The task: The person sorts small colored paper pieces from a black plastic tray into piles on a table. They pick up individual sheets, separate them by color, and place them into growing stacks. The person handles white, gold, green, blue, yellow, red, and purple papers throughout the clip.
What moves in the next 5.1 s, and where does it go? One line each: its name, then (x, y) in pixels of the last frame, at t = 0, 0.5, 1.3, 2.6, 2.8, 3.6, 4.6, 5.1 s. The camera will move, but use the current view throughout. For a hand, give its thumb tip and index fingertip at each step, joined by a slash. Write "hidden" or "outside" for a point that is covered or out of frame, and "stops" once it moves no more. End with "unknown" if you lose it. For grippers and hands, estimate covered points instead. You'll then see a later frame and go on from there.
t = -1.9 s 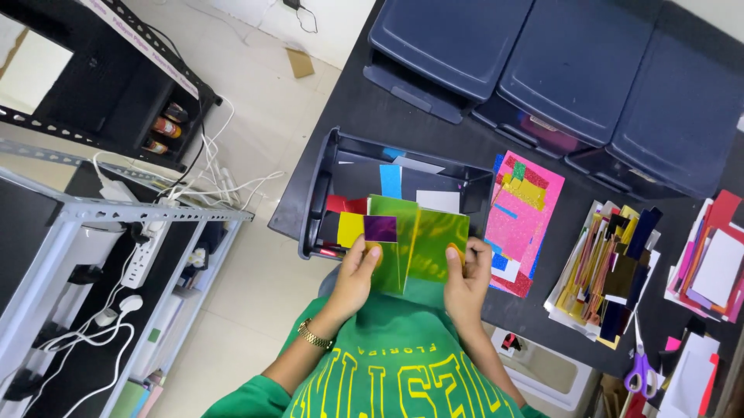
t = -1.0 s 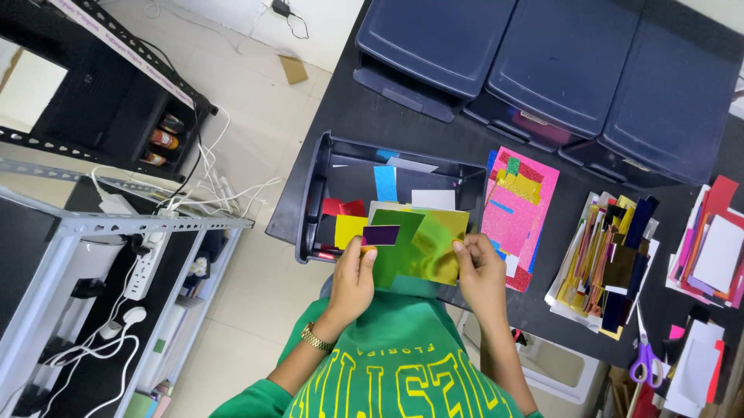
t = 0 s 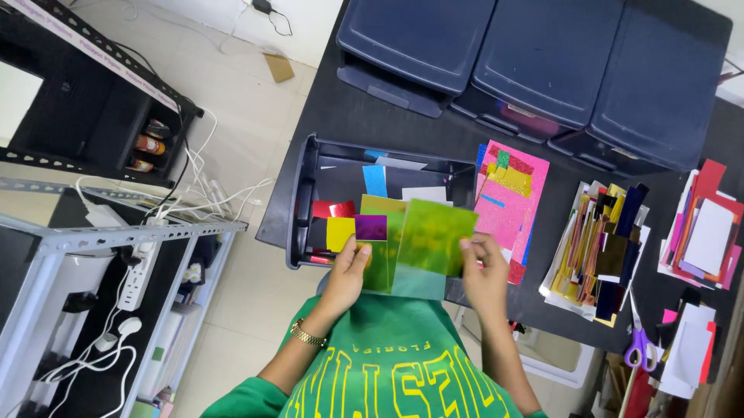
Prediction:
bunch of gold, silver and purple foil sheets: (395, 248) (418, 253) (592, 307) (662, 260) (639, 259) (632, 244) hidden hidden
left hand: (363, 252)/(367, 236) (394, 255)/(388, 233) (577, 310)/(580, 294) (632, 263)/(621, 221) (630, 263)/(621, 221) (626, 244)/(604, 214) (372, 224)/(365, 193) (338, 192)/(334, 163)
right hand: (466, 244)/(466, 243) (437, 270)/(439, 270) (594, 335)/(594, 315) (661, 280)/(675, 272) (633, 278)/(651, 267) (644, 270)/(659, 249) (648, 261)/(675, 255) (544, 247)/(568, 233)

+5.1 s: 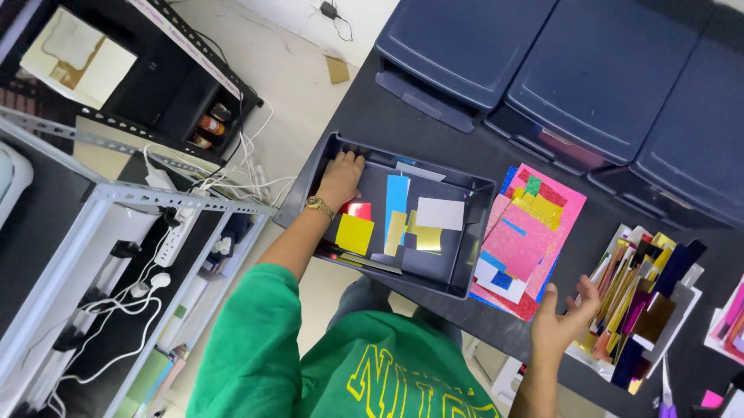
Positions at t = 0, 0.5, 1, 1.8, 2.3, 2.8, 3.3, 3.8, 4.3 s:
large black sheet: (370, 186) (370, 209) (361, 261) (355, 289) (354, 238) (353, 222) (428, 224) (624, 297) outside
blue glitter sheet: (398, 200) (406, 213) (389, 236) (431, 223) (507, 250) (510, 257) stops
large white sheet: hidden hidden (423, 223) (462, 251) (553, 275) (568, 283) (622, 327) (634, 338) outside
left hand: (358, 196)/(359, 168) (352, 202)/(362, 194) (338, 237)/(343, 247) (350, 290)/(347, 253) (338, 240)/(348, 228) (335, 227)/(344, 213) (405, 228)/(409, 206) (591, 327)/(591, 296) (611, 376)/(603, 312)
right hand: (555, 291)/(586, 280) (488, 267)/(511, 251) (417, 268)/(406, 262) (464, 242)/(465, 235) (542, 269)/(551, 260) (581, 281)/(583, 278) (655, 338)/(655, 332) (631, 350)/(639, 332) outside

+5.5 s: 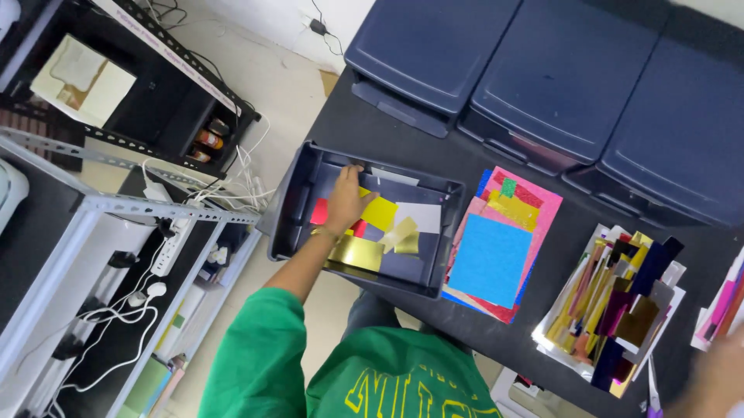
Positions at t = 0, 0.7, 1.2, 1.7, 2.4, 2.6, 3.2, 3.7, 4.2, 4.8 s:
small white card: (395, 176) (405, 172) (424, 179) (425, 193) (276, 194) (272, 202) (335, 207) (300, 213) (264, 219) (266, 221)
long yellow paper: (377, 210) (377, 210) (377, 210) (377, 210) (374, 203) (373, 201) (373, 198) (331, 207) (241, 206) (237, 208)
gold foil rectangle: (355, 252) (355, 252) (355, 252) (355, 252) (355, 252) (355, 252) (355, 252) (351, 248) (348, 244) (605, 231)
left hand: (376, 195)/(364, 171) (399, 181)/(391, 175) (411, 195)/(407, 177) (404, 206)/(413, 202) (280, 199)/(277, 184) (275, 211)/(252, 187) (331, 206)/(338, 201) (330, 212)/(324, 198) (243, 212)/(231, 199) (245, 218)/(237, 198)
right hand: (659, 274)/(678, 267) (405, 204)/(413, 181) (428, 188)/(451, 186) (436, 192)/(444, 190) (377, 226)/(390, 198) (377, 222)/(388, 197) (360, 219)/(377, 197) (333, 228)/(350, 200) (365, 256)/(371, 238) (596, 259)/(628, 252)

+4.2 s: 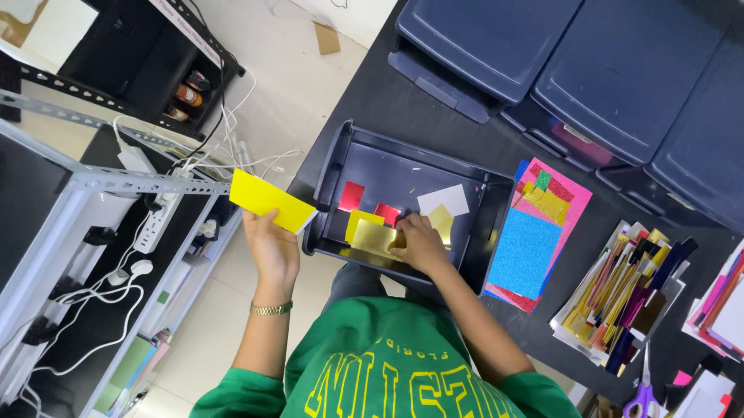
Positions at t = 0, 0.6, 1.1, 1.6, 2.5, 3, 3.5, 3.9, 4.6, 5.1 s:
small white card: (305, 221) (303, 224) (340, 218) (312, 226) (289, 242) (344, 228) (461, 248) (438, 270) hidden hidden
long yellow paper: (270, 201) (282, 205) (330, 196) (294, 206) (251, 226) (327, 202) (490, 230) (446, 269) (341, 306) (206, 266)
gold foil rectangle: (377, 239) (653, 247) (630, 311) hidden hidden hidden hidden hidden hidden hidden
small gold strip: (439, 221) (439, 221) (439, 221) (439, 221) (435, 224) (550, 272) outside (673, 408) hidden hidden
left hand: (274, 209)/(258, 192) (280, 218)/(269, 193) (316, 204)/(306, 178) (288, 217)/(277, 189) (254, 230)/(243, 216) (315, 207)/(305, 188) (446, 229)/(441, 196) (415, 265)/(395, 242) (338, 291)/(343, 273) (231, 267)/(223, 243)
right hand: (392, 251)/(398, 232) (640, 271)/(670, 266) (635, 327)/(638, 329) (646, 325)/(643, 326) (439, 234)/(434, 226) (537, 275)/(536, 291) (699, 408)/(696, 417) (670, 404)/outside (392, 239)/(388, 219) (380, 227)/(381, 219)

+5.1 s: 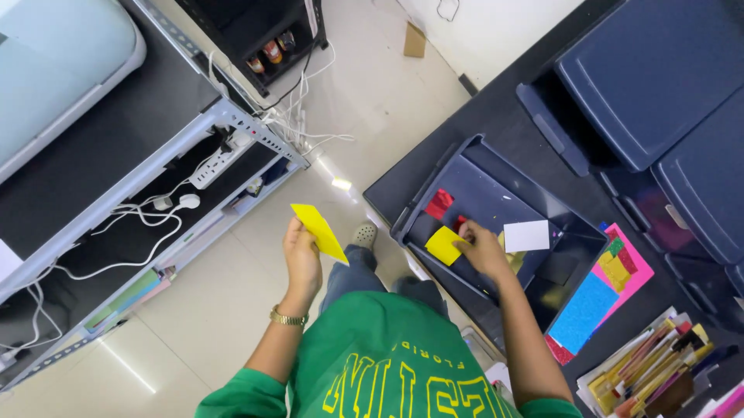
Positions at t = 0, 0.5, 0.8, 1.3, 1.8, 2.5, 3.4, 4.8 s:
small white card: hidden (357, 234) (380, 217) (458, 251) (462, 311) (400, 251) hidden hidden
long yellow paper: (320, 232) (343, 200) (373, 180) (454, 213) (450, 281) (382, 220) (442, 199) (457, 221)
yellow square paper: (445, 245) (544, 253) (565, 278) outside outside hidden outside outside
black rectangular card: (434, 236) (434, 236) (434, 236) (434, 236) (434, 236) (434, 236) (428, 219) (453, 230)
small black paper strip: (502, 293) (502, 293) (502, 293) (502, 293) (502, 293) hidden hidden (490, 220)
left hand: (316, 237)/(315, 212) (335, 210)/(333, 192) (366, 191)/(362, 170) (448, 226)/(447, 203) (450, 296)/(436, 273) (378, 235)/(363, 216) (428, 222)/(424, 198) (450, 229)/(450, 216)
right hand: (456, 244)/(458, 237) (560, 259)/(566, 257) (572, 294)/(577, 299) outside outside (517, 271)/(520, 249) (439, 232)/(459, 227) (468, 241)/(475, 223)

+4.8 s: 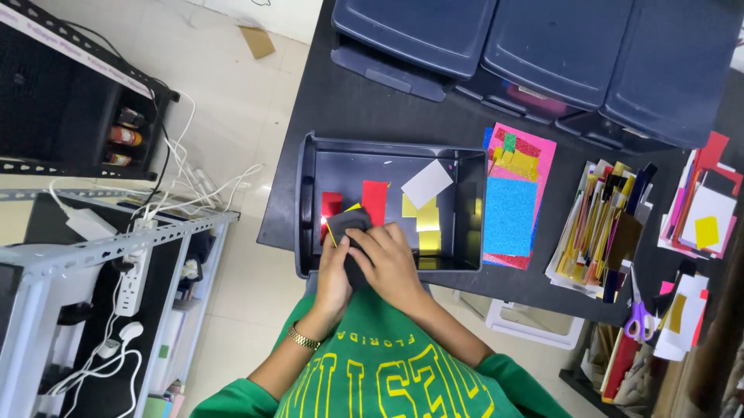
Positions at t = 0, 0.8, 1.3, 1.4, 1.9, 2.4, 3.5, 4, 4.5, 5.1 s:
long yellow paper: (346, 223) (320, 232) (344, 205) (348, 205) (335, 227) (466, 224) hidden hidden hidden hidden
black rectangular card: (350, 232) (319, 238) (346, 222) (347, 220) (320, 232) (440, 222) (742, 231) (719, 223) (708, 224) (708, 224)
small black paper strip: (355, 221) hidden hidden hidden hidden hidden outside (718, 222) outside hidden
purple foil card with white back: (427, 183) (417, 198) (380, 244) (374, 247) (605, 232) (624, 242) (609, 246) stops
red foil piece: (374, 202) (374, 202) (374, 202) (374, 202) (374, 202) (374, 202) (374, 202) (374, 202) (367, 196) (261, 241)
left hand: (342, 236)/(340, 221) (310, 240)/(308, 224) (341, 230)/(342, 212) (344, 230)/(343, 211) (317, 233)/(316, 215) (445, 224)/(447, 208) (543, 237)/(554, 231) (379, 215)/(363, 198) (384, 210)/(356, 190) (253, 235)/(247, 216)
right hand: (352, 248)/(346, 229) (426, 204)/(417, 198) (387, 257)/(378, 261) (384, 265)/(367, 263) (615, 256)/(614, 247) (621, 270)/(618, 247) (731, 234)/(739, 229) (742, 231)/outside outside (345, 225)/(326, 212)

